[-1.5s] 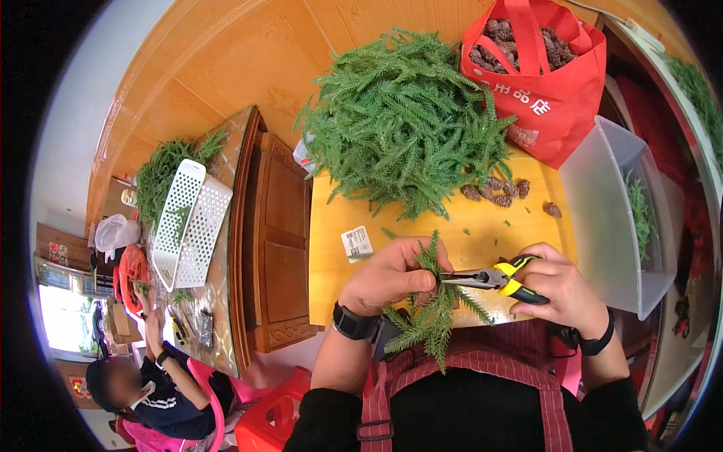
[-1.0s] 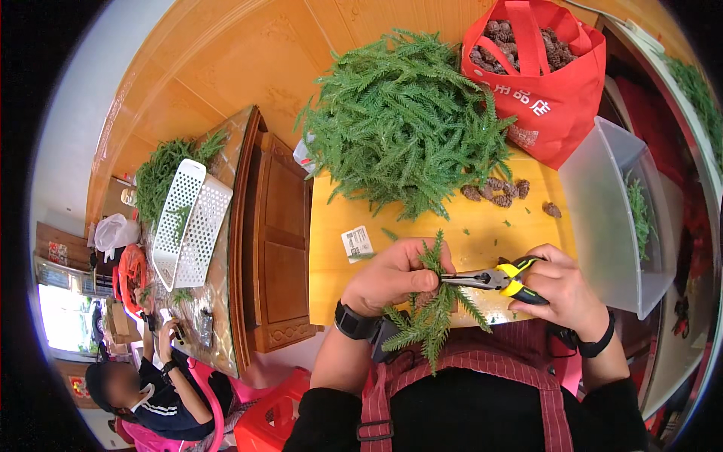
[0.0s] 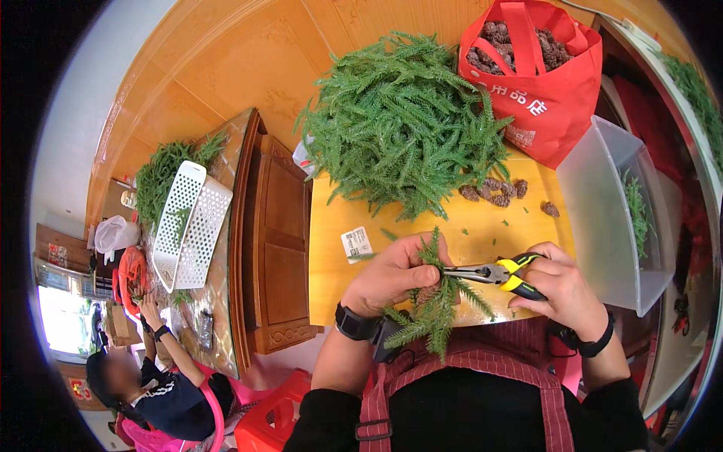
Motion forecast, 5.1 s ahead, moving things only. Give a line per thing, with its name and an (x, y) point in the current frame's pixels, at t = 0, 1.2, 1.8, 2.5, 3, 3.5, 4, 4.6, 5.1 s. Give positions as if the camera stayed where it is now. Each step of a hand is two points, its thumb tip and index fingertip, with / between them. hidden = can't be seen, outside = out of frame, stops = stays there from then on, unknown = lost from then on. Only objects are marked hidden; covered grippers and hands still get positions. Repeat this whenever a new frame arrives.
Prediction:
yellow and black needle-nose pliers: (500, 273) (502, 269) (558, 240) (537, 230) (527, 228) (553, 232) stops
green pine sprig bunch with pine cone: (437, 299) (448, 276) (632, 177) (634, 209) stops
green pine sprig bunch: hidden hidden hidden (414, 261) (414, 261) (457, 243) (468, 249) (473, 243) (468, 234)
left hand: (436, 275)/(445, 268) (453, 267)/(451, 249) (655, 176)/(645, 139) (409, 244)/(406, 216) (394, 271)/(391, 245) (450, 249)/(458, 250) (463, 249)/(467, 228) (462, 244)/(468, 215) (458, 238)/(452, 203)
right hand: (516, 309)/(525, 283) (507, 319)/(517, 295) (542, 272)/(534, 278) (545, 264)/(551, 255) (543, 267)/(548, 255) (505, 256)/(506, 231) (490, 246)/(485, 221) (493, 241)/(489, 212) (480, 258)/(486, 241)

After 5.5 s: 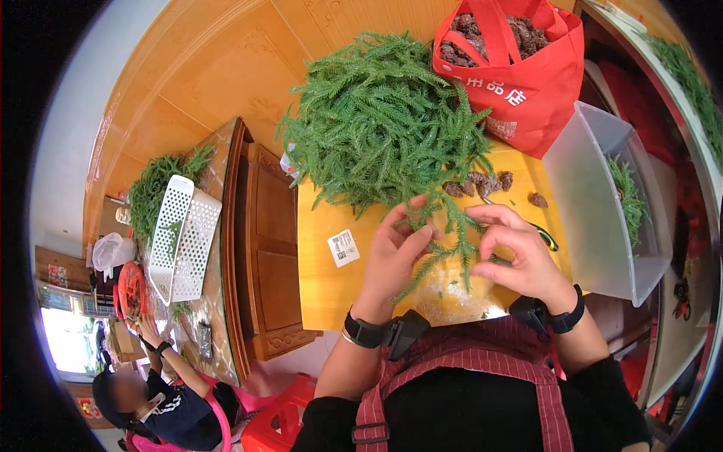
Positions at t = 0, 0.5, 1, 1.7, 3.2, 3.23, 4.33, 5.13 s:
green pine sprig bunch: (448, 235) (461, 245) (451, 244) (457, 252) (453, 252) (453, 251) (475, 249) (462, 254)
left hand: (427, 232)/(418, 199) (459, 256)/(450, 213) (445, 234)/(440, 203) (449, 232)/(450, 226) (440, 231)/(438, 222) (438, 229)/(436, 221) (456, 248)/(453, 231) (455, 248)/(447, 224)
right hand: (478, 267)/(490, 255) (472, 228)/(479, 201) (477, 236)/(474, 220) (483, 233)/(474, 223) (470, 254)/(477, 232) (468, 253)/(475, 229) (471, 235)/(474, 224) (474, 237)/(478, 231)

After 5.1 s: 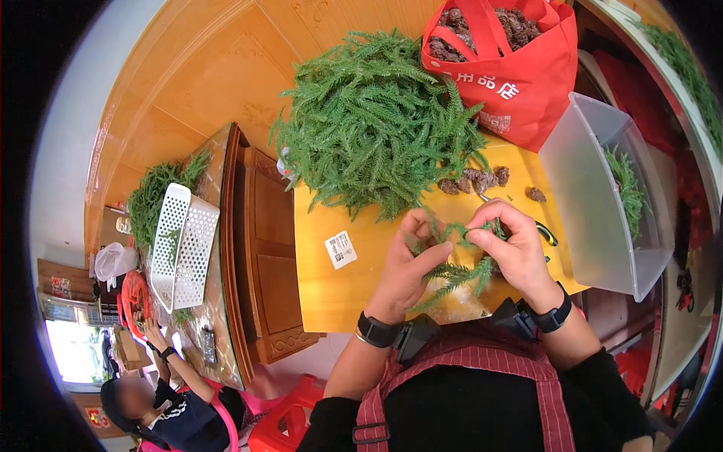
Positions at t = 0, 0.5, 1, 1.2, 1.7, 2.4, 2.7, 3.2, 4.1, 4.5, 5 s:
left hand: (452, 247)/(443, 223) (441, 236)/(441, 230) (450, 239)/(451, 238) (456, 242)/(455, 240) (457, 254)/(458, 246) (431, 232)/(428, 223) (442, 240)/(437, 230) (448, 243)/(447, 231) (444, 238)/(444, 234) (445, 235)/(446, 232) (453, 238)/(453, 234)
right hand: (471, 236)/(475, 229) (473, 244)/(473, 221) (468, 245)/(462, 228) (469, 240)/(466, 228) (472, 237)/(469, 243) (493, 241)/(484, 207) (480, 241)/(465, 222) (471, 239)/(475, 236) (466, 249)/(466, 234) (465, 257)/(465, 233) (470, 249)/(473, 236)

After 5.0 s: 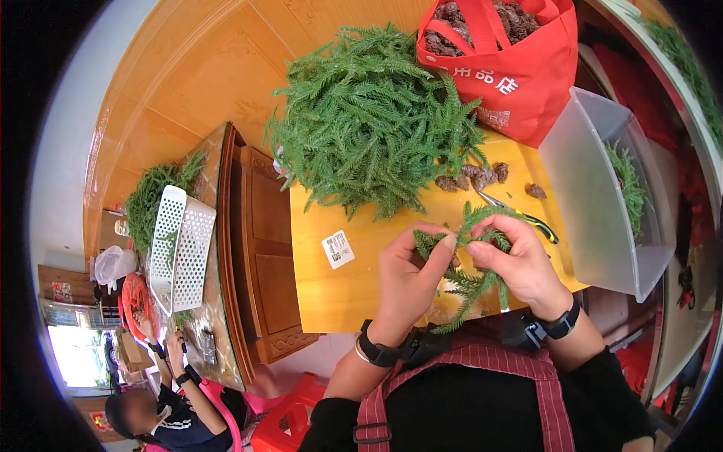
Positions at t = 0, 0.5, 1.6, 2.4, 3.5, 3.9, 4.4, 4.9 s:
left hand: (450, 239)/(450, 235) (445, 238)/(448, 231) (449, 240)/(450, 234) (452, 251)/(452, 245) (455, 239)/(455, 233) (455, 242)/(454, 236) (465, 254)/(462, 247) (463, 242)/(461, 238)
right hand: (468, 251)/(471, 237) (478, 248)/(470, 243) (471, 241)/(477, 239) (473, 248)/(468, 239) (477, 245)/(475, 237) (485, 246)/(477, 235) (479, 269)/(479, 258) (487, 249)/(489, 239)

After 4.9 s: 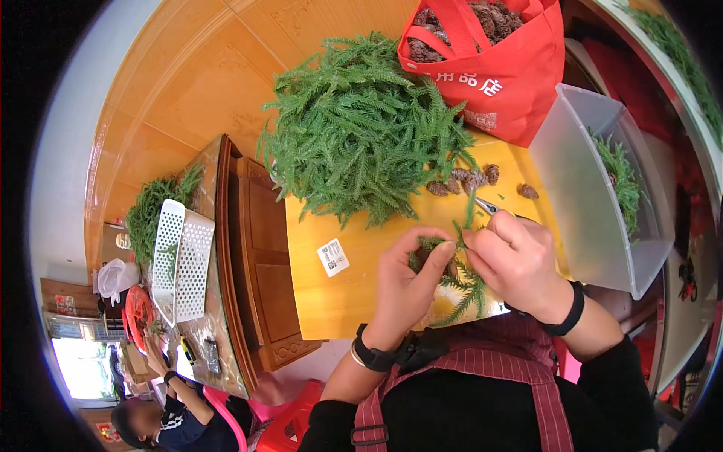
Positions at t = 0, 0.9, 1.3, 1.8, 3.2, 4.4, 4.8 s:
yellow and black needle-nose pliers: (495, 210) (495, 210) (495, 210) (495, 210) (495, 210) (514, 289) (487, 281)
green pine sprig bunch: (460, 260) (459, 254) (456, 263) (462, 264) (475, 258) (442, 219) (448, 221)
left hand: (450, 247)/(449, 242) (452, 273)/(450, 259) (448, 268)/(446, 257) (446, 255)/(444, 245) (462, 274)/(462, 254) (425, 242)/(421, 241) (430, 246)/(429, 246)
right hand: (475, 252)/(475, 243) (468, 259)/(467, 259) (467, 263)/(466, 241) (472, 261)/(462, 239) (478, 272)/(475, 244) (539, 316)/(526, 308) (504, 310)/(492, 301)

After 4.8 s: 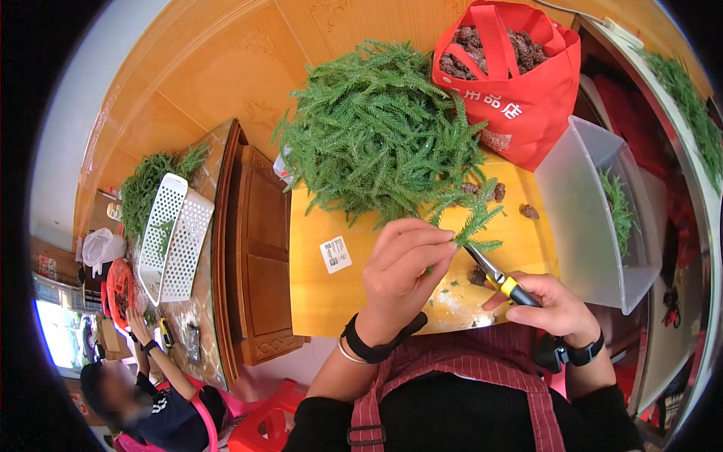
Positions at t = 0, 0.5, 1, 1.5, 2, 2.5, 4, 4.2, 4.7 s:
green pine sprig bunch: (467, 226) (468, 220) (472, 219) (472, 224) (471, 235) (468, 233) (475, 241) (475, 241) (468, 243)
left hand: (445, 248)/(448, 247) (447, 247)/(448, 246) (449, 247)/(449, 247) (449, 246)/(451, 245) (450, 253)/(448, 244) (455, 253)/(450, 236) (447, 242)/(445, 232) (445, 241)/(443, 233) (436, 233)/(435, 227)
right hand: (507, 316)/(495, 307) (506, 312)/(496, 300) (509, 312)/(506, 307) (505, 308)/(510, 303) (506, 309)/(509, 300) (508, 309)/(508, 309) (494, 307)/(507, 310) (494, 306)/(512, 306) (498, 307)/(491, 317)

